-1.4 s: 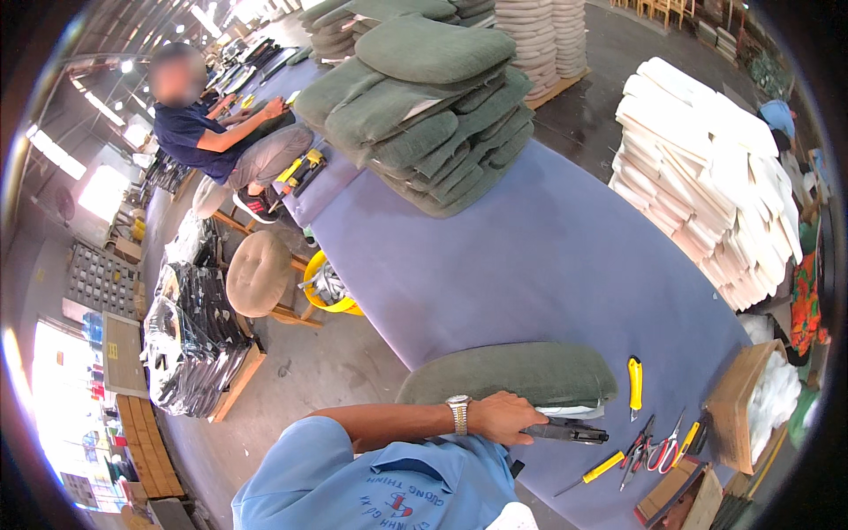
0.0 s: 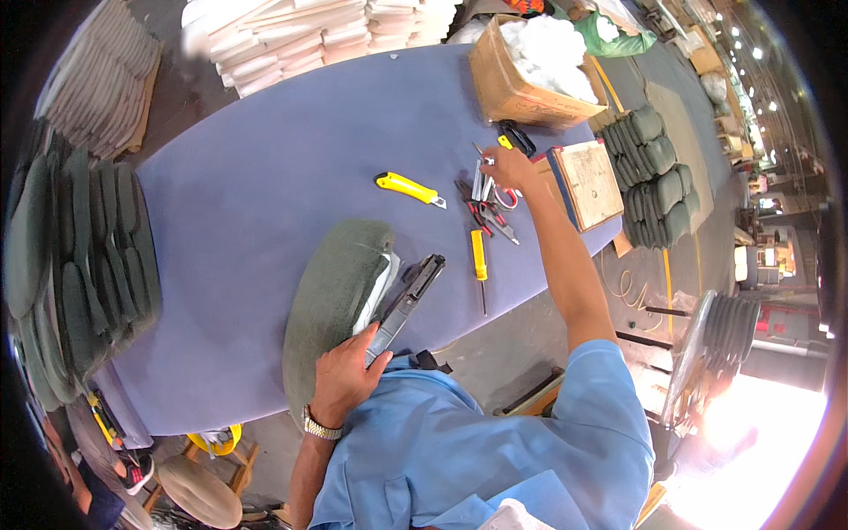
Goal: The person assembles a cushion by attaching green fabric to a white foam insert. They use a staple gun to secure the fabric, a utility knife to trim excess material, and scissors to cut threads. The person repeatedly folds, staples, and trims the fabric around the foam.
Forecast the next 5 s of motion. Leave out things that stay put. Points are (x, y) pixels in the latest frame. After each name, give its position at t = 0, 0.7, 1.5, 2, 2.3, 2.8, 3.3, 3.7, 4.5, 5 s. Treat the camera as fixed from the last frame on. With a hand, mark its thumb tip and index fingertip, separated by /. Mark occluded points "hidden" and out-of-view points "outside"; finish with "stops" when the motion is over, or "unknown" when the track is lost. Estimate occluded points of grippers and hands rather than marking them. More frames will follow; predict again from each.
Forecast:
silver pneumatic staple gun: (407, 305) (408, 303) (402, 306) (401, 310) (402, 308) (425, 279) (538, 258) (566, 282) (417, 307) (417, 307)
yellow-handled screwdriver: (480, 262) (480, 262) (480, 262) (480, 262) (480, 262) (480, 262) hidden hidden (483, 240) (494, 199)
long strip of staples: hidden (522, 158) (463, 244) (429, 272) (425, 283) hidden hidden hidden hidden hidden
silver strip of staples: (477, 180) (453, 173) stops
left hand: (390, 355)/(373, 326) (391, 353)/(375, 321) (383, 356)/(368, 325) (381, 360)/(364, 329) (378, 355)/(365, 328) (409, 339)/(399, 313) (499, 332)/(495, 286) (504, 332)/(477, 260) (315, 335)/(282, 302) (325, 331)/(290, 301)
right hand: (483, 170)/(488, 160) (515, 160)/(514, 148) (484, 235)/(473, 225) (447, 264)/(433, 255) (474, 239)/(467, 228) (441, 266)/(412, 270) (556, 265)/(516, 238) (559, 300)/(542, 263) (470, 247)/(487, 228) (509, 202)/(514, 190)

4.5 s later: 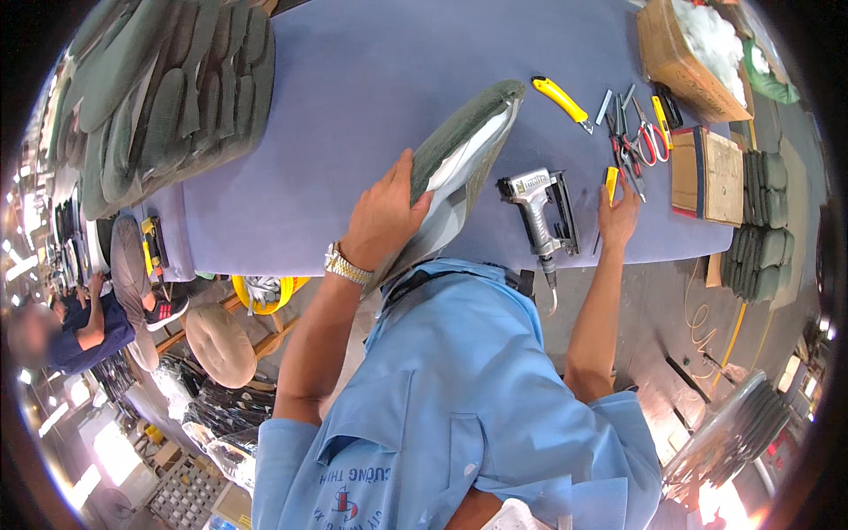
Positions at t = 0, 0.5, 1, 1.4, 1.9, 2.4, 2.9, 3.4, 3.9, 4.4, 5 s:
green fabric cushion with white foam: (444, 172) (465, 170) (462, 168) (465, 166) (461, 165) (456, 163) (460, 164) (452, 161) (473, 161) (455, 193) (450, 190)
yellow-handled screwdriver: (610, 188) (644, 138) (508, 169) (479, 152) (458, 140) (483, 132) (475, 134) (492, 169) (585, 190) stops
left hand: (428, 195)/(405, 152) (441, 194)/(414, 154) (437, 182)/(413, 148) (436, 182)/(413, 147) (433, 181)/(410, 147) (430, 177)/(411, 155) (436, 180)/(414, 147) (430, 173)/(399, 146) (459, 172)/(425, 147) (432, 155)/(437, 141) (422, 163)/(435, 147)
right hand: (597, 188)/(618, 178) (664, 140)/(669, 135) (532, 186)/(509, 156) (529, 161)/(489, 152) (510, 137)/(462, 135) (523, 132)/(482, 132) (529, 126)/(478, 130) (518, 187)/(497, 158) (591, 182)/(595, 166) (451, 186)/(471, 207) (443, 223)/(445, 218)

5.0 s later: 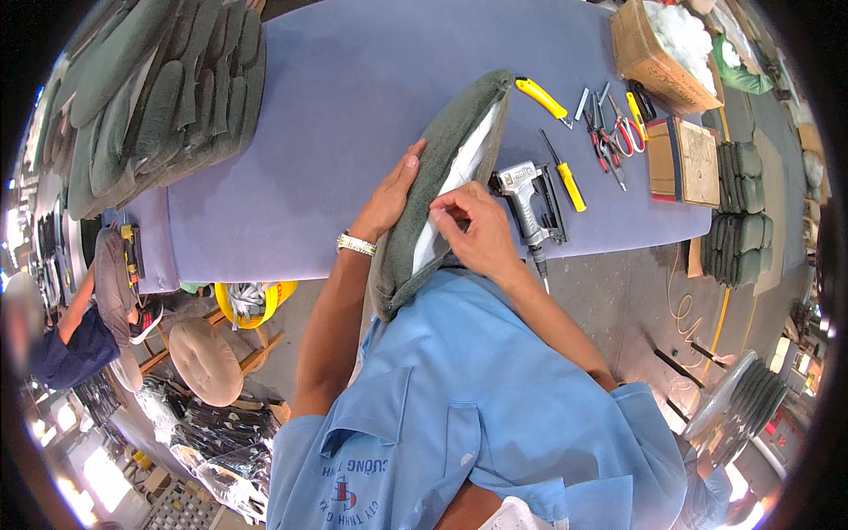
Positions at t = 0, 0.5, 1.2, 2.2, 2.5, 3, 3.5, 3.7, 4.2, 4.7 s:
green fabric cushion with white foam: (437, 185) (438, 189) (436, 181) (457, 168) (454, 169) (445, 163) stops
silver pneumatic staple gun: (527, 199) (527, 199) (527, 199) (530, 194) (566, 184) (492, 185) (486, 184) (483, 186) (484, 194) (483, 201)
left hand: (413, 155)/(423, 143) (411, 161)/(420, 149) (417, 155)/(419, 139) (439, 195)/(405, 155) (443, 193)/(408, 155) (445, 195)/(414, 154) (445, 204)/(417, 158) (441, 201)/(414, 155) (442, 208)/(416, 155) (439, 215)/(413, 155)
right hand: (438, 210)/(439, 205) (443, 198)/(448, 199) (441, 162)/(438, 185) (516, 220)/(542, 185) (556, 204)/(566, 182) (492, 217)/(482, 166) (487, 219)/(474, 172) (486, 217)/(475, 169) (487, 230)/(471, 177) (486, 239)/(471, 181)

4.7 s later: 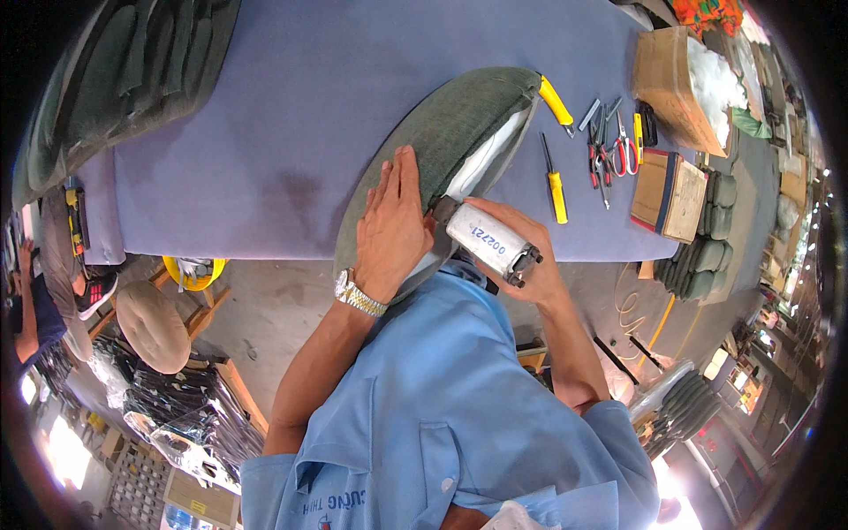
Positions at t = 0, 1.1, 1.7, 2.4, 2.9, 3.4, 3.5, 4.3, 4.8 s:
green fabric cushion with white foam: (444, 159) (432, 165) (431, 171) (433, 166) (431, 168) (420, 180) (422, 176) (433, 163) (430, 165)
silver pneumatic staple gun: (488, 240) (480, 237) (479, 242) (476, 249) (467, 257) (461, 248) (463, 242) (466, 264) (461, 267)
left hand: (421, 218)/(404, 148) (418, 223)/(388, 162) (415, 232)/(390, 169) (418, 232)/(394, 168) (411, 235)/(396, 165) (376, 196)/(378, 168) (384, 203)/(381, 168) (400, 242)/(372, 182) (408, 243)/(378, 182)
right hand: (475, 266)/(470, 199) (463, 251)/(460, 197) (462, 268)/(456, 209) (459, 271)/(454, 213) (455, 279)/(447, 221) (454, 259)/(444, 211) (460, 254)/(446, 208) (456, 281)/(443, 221) (452, 282)/(442, 224)

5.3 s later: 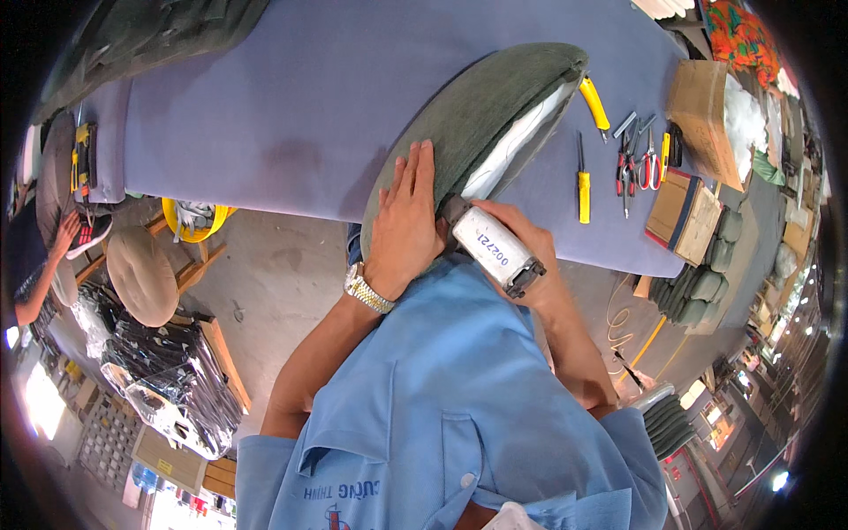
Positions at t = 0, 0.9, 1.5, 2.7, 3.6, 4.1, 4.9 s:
green fabric cushion with white foam: (474, 139) (462, 124) (453, 125) (460, 129) (459, 130) (460, 126) (456, 133)
silver pneumatic staple gun: (496, 246) (457, 238) (492, 222) (489, 250) (478, 256) (473, 257) (472, 261)
left hand: (437, 218)/(424, 143) (423, 221)/(389, 140) (438, 217)/(399, 142) (430, 226)/(393, 157) (421, 239)/(378, 172) (425, 240)/(377, 178) (431, 242)/(386, 171)
right hand: (478, 255)/(477, 203) (449, 258)/(435, 194) (480, 235)/(461, 189) (482, 270)/(463, 210) (464, 274)/(456, 215) (461, 278)/(447, 216) (459, 282)/(447, 226)

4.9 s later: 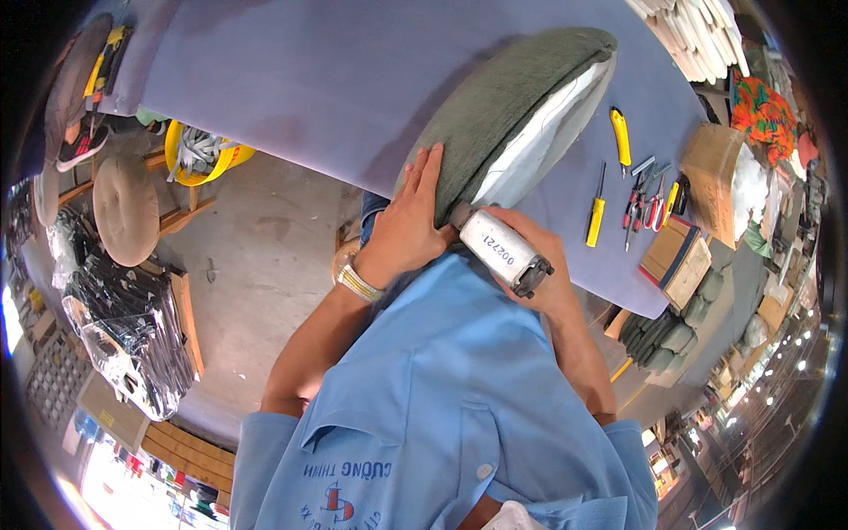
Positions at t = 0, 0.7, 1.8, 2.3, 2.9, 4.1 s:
green fabric cushion with white foam: (510, 130) (503, 125) (496, 126) (492, 127) (490, 133) (493, 139)
silver pneumatic staple gun: (504, 250) (491, 252) (481, 252) (474, 252) (482, 257) (545, 211)
left hand: (458, 227)/(432, 146) (431, 231)/(406, 163) (425, 232)/(412, 180) (424, 235)/(410, 184) (430, 235)/(411, 184) (448, 242)/(408, 178)
right hand: (486, 269)/(486, 212) (474, 265)/(475, 208) (468, 265)/(465, 210) (460, 261)/(455, 210) (470, 264)/(463, 217) (560, 177)/(576, 157)

